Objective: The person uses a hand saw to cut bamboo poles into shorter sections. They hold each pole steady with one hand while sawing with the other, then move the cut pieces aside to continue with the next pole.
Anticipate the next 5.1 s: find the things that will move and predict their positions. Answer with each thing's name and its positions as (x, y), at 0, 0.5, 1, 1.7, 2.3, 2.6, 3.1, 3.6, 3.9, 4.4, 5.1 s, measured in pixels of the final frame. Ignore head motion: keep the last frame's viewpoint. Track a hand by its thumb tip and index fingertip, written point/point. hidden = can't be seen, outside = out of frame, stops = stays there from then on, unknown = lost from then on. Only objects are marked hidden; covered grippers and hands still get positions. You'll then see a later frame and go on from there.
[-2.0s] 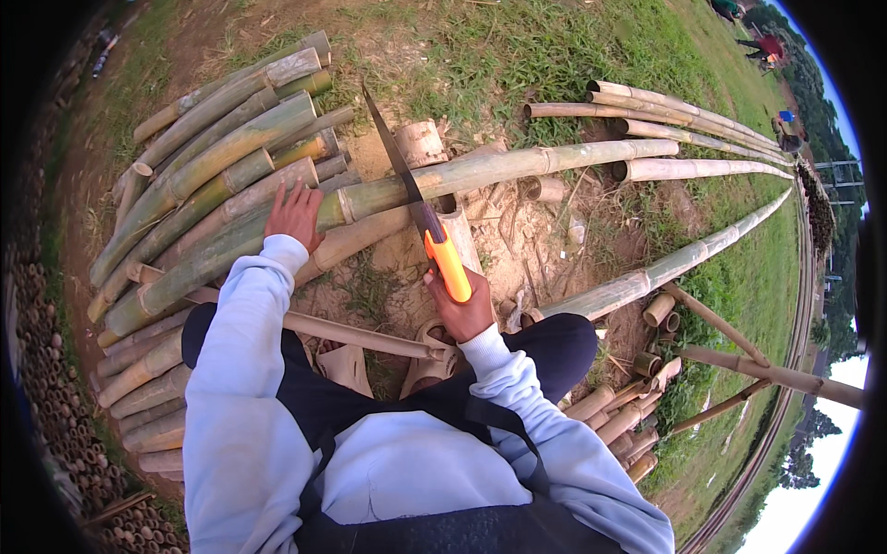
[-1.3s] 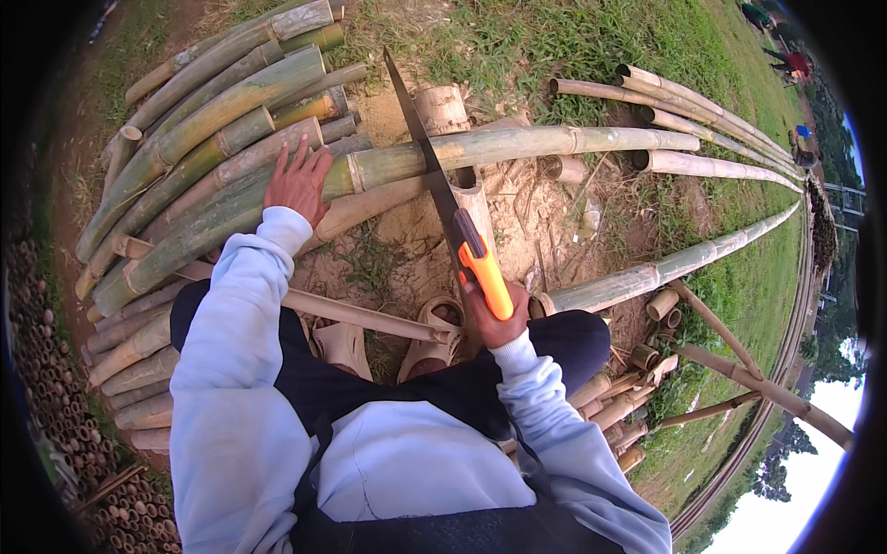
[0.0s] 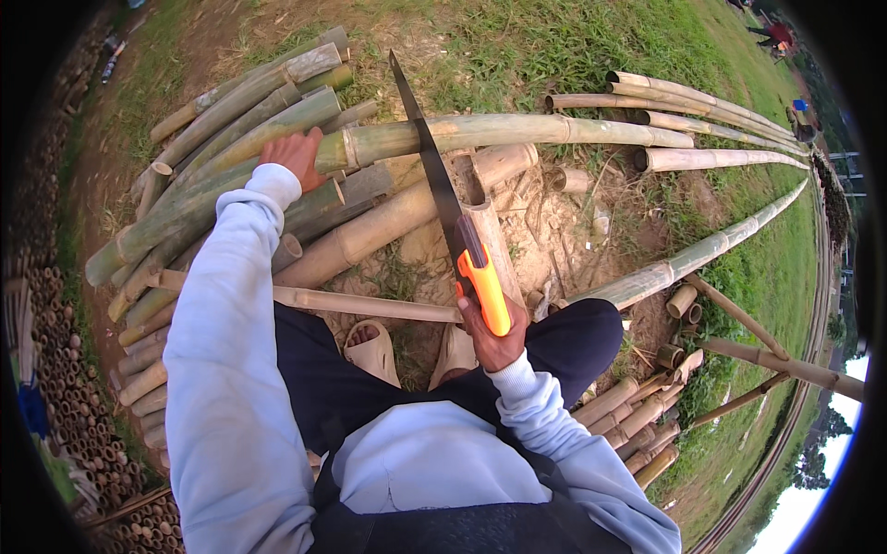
hand saw with orange handle: (453, 222) (447, 208) (440, 179) (466, 275) (458, 250) (440, 170) (443, 156) (444, 158) (471, 262) (464, 244) (455, 197)
right hand: (460, 303)/(463, 291) (450, 282)/(455, 281) (444, 251)/(449, 250) (489, 382)/(491, 358) (475, 331)/(477, 309) (449, 242)/(451, 242) (450, 222)/(451, 219) (460, 220)/(468, 232) (495, 361)/(492, 348) (479, 351)/(480, 336) (483, 272)/(482, 280)

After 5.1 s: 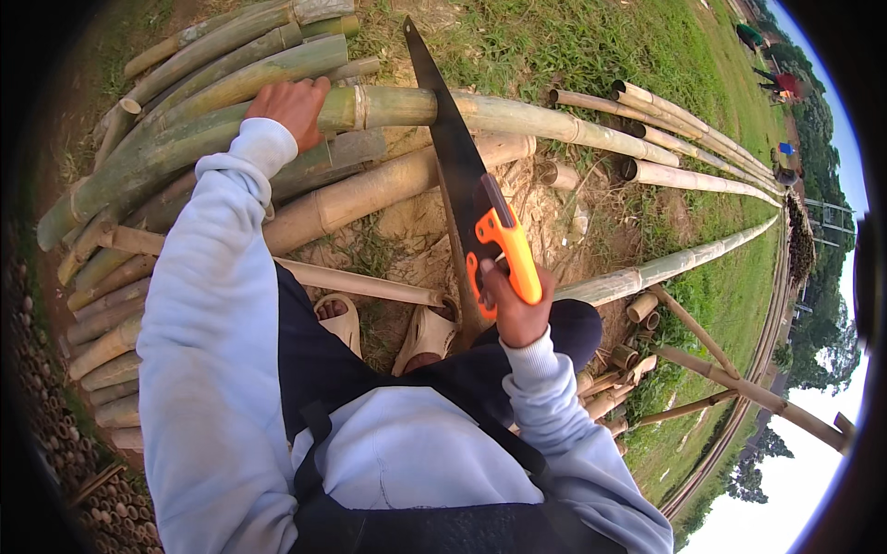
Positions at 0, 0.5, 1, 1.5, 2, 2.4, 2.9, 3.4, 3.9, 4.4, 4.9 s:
hand saw with orange handle: (468, 180) (477, 232) (465, 254) (458, 238) (450, 207) (442, 112) (443, 113) (450, 173) (454, 229) (440, 179) (441, 173)
long green bamboo pole: (402, 107) (395, 112) (396, 107) (399, 108) (392, 109) (385, 107) (386, 109) (395, 113) (388, 112) (386, 107) (381, 102)
right hand: (487, 265)/(483, 272) (498, 333)/(495, 310) (475, 345)/(477, 323) (460, 338)/(463, 317) (444, 302)/(447, 286) (435, 195)/(441, 192) (437, 199)/(443, 199) (450, 255)/(451, 246) (454, 330)/(456, 315) (437, 270)/(439, 259) (436, 261)/(439, 249)

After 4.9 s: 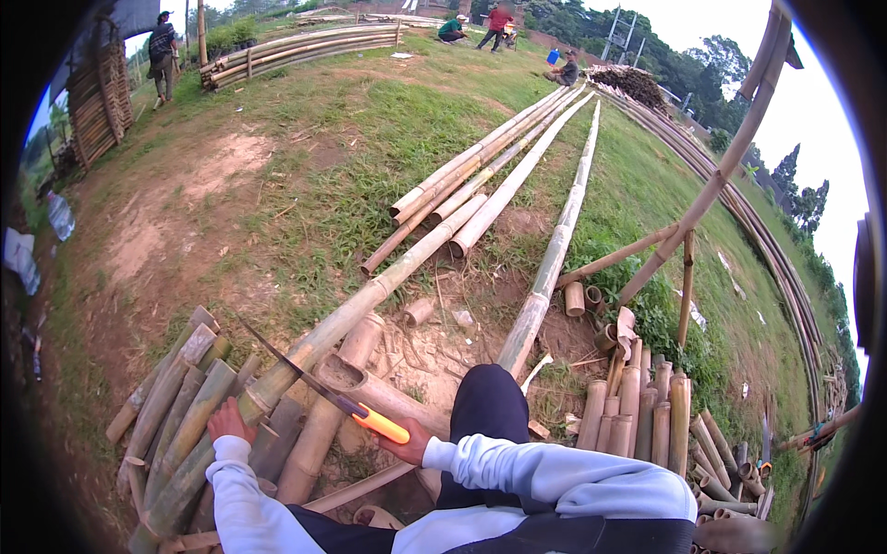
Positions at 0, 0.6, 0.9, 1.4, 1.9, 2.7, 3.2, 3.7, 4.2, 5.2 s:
hand saw with orange handle: (330, 393) (330, 393) (330, 393) (332, 393) (332, 393) (364, 418) (361, 413) (313, 385) (299, 364) (310, 372)
right hand: (376, 441)/(374, 433) (376, 442)/(375, 434) (377, 440)/(376, 432) (377, 440)/(377, 432) (379, 440)/(375, 429) (412, 457)/(405, 437) (410, 459)/(403, 443) (352, 425)/(355, 417) (334, 402)/(335, 392) (356, 416)/(359, 414)

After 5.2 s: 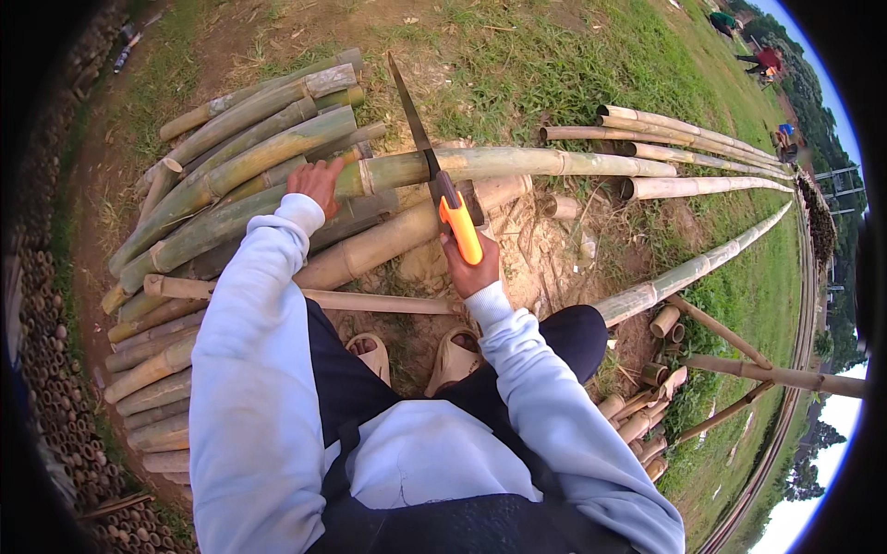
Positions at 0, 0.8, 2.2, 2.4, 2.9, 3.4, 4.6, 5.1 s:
hand saw with orange handle: (438, 177) (455, 259) (431, 181) (438, 227) (463, 232) (474, 216) (565, 159) (576, 180)
long green bamboo pole: (402, 169) (393, 172) (394, 168) (551, 159) stops
short green bamboo section: hidden hidden hidden (251, 217) (224, 191) (219, 122) (238, 52) (238, 52)
left hand: (331, 201)/(333, 166) (324, 204)/(329, 170) (333, 203)/(333, 167) (327, 204)/(326, 169) (301, 166)/(302, 130) (311, 120)/(291, 106) (346, 173)/(343, 167) (350, 173)/(349, 170)
right hand: (450, 252)/(453, 252) (472, 333)/(472, 317) (446, 244)/(449, 242) (461, 294)/(459, 285) (495, 327)/(493, 320) (497, 319)/(499, 314) (555, 227)/(554, 226) (562, 224)/(562, 227)

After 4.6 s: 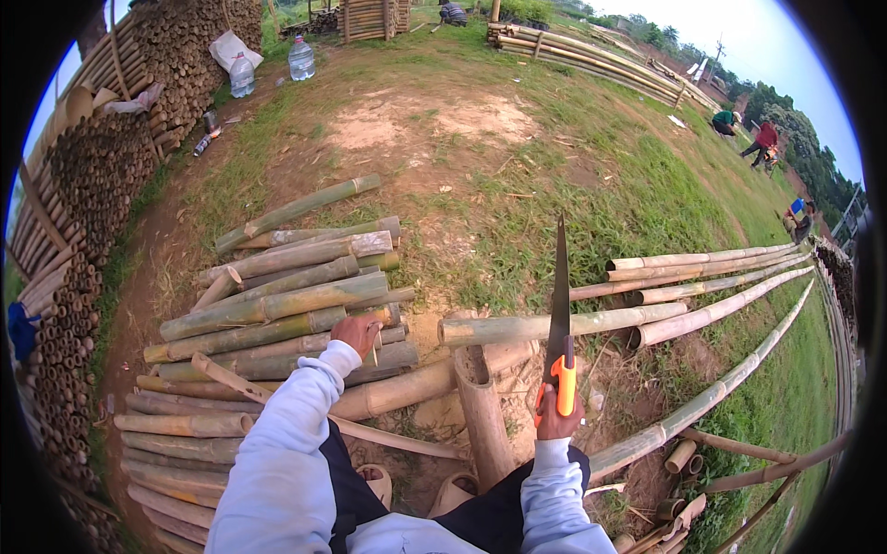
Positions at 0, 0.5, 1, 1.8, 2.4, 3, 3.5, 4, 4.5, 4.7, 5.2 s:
hand saw with orange handle: (560, 325) (570, 343) (583, 340) (573, 336) (545, 330) (543, 336) (557, 340) (562, 340) (594, 330) (613, 335) (633, 342)
long green bamboo pole: (568, 325) (568, 325) (565, 323) (522, 346) (454, 356) (423, 361) stops
tan split bamboo measuring stick: (337, 422) (337, 422) (337, 422) (337, 422) (337, 422) (318, 418) (317, 404) (331, 390) (365, 393) (383, 381) (418, 356)
left hand: (378, 328)/(376, 323) (381, 329)/(381, 326) (474, 345)/(473, 309) (399, 376)/(391, 345) (296, 366)/(299, 327) (379, 437)/(382, 428) (372, 424)/(373, 417) (345, 393)/(352, 385) (392, 405)/(414, 383) (432, 399)/(429, 363) (475, 373)/(465, 346)
right hand: (549, 387)/(549, 386) (556, 384)/(556, 386) (558, 383)/(561, 383) (546, 381)/(551, 376) (533, 385)/(536, 378) (541, 387)/(541, 386) (552, 389)/(548, 399) (555, 387)/(550, 397) (575, 388)/(569, 396) (590, 389)/(583, 397) (604, 391)/(596, 396)

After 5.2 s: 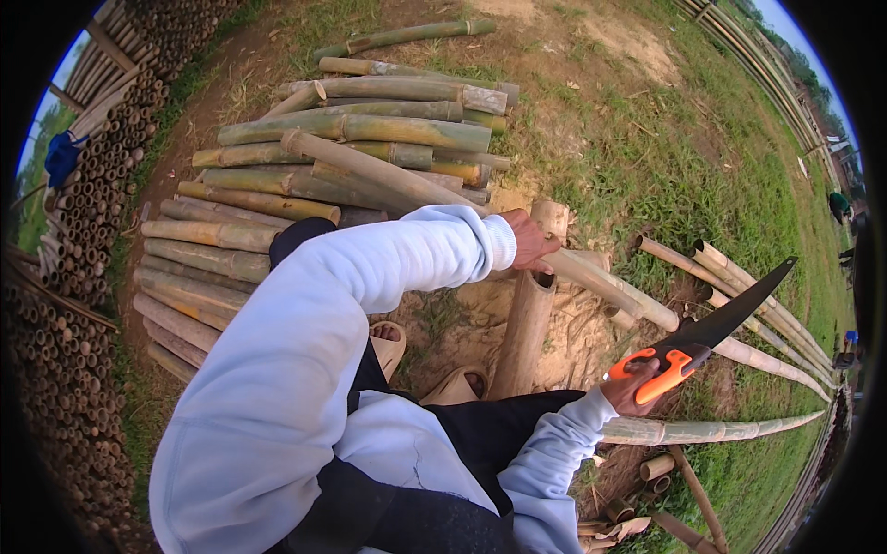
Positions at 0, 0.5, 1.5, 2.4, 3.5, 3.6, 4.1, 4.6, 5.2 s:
hand saw with orange handle: (707, 332) (703, 327) (681, 301) (608, 262) (610, 257) (602, 255) (536, 272) (518, 288) (523, 273)
long green bamboo pole: (554, 260) (556, 262) (533, 251) (492, 240) (473, 237) (466, 235) (478, 233) (487, 236) (490, 235)
tan split bamboo measuring stick: (499, 229) (483, 221) (463, 218) (404, 217) (398, 210) (388, 210) (377, 212) (383, 205) (384, 209)
left hand: (547, 274)/(548, 241) (541, 269)/(542, 245) (490, 246)/(499, 225) (420, 240)/(431, 215) (474, 259)/(480, 239) (465, 254)/(472, 234) (430, 246)/(459, 208) (456, 257)/(468, 209) (458, 253)/(464, 219)
right hand: (659, 362)/(648, 363) (654, 361)/(643, 363) (633, 344)/(637, 340) (580, 325)/(589, 313) (584, 323)/(588, 318) (580, 323)/(584, 318) (518, 344)/(525, 333) (490, 361)/(499, 360) (496, 346)/(500, 346)

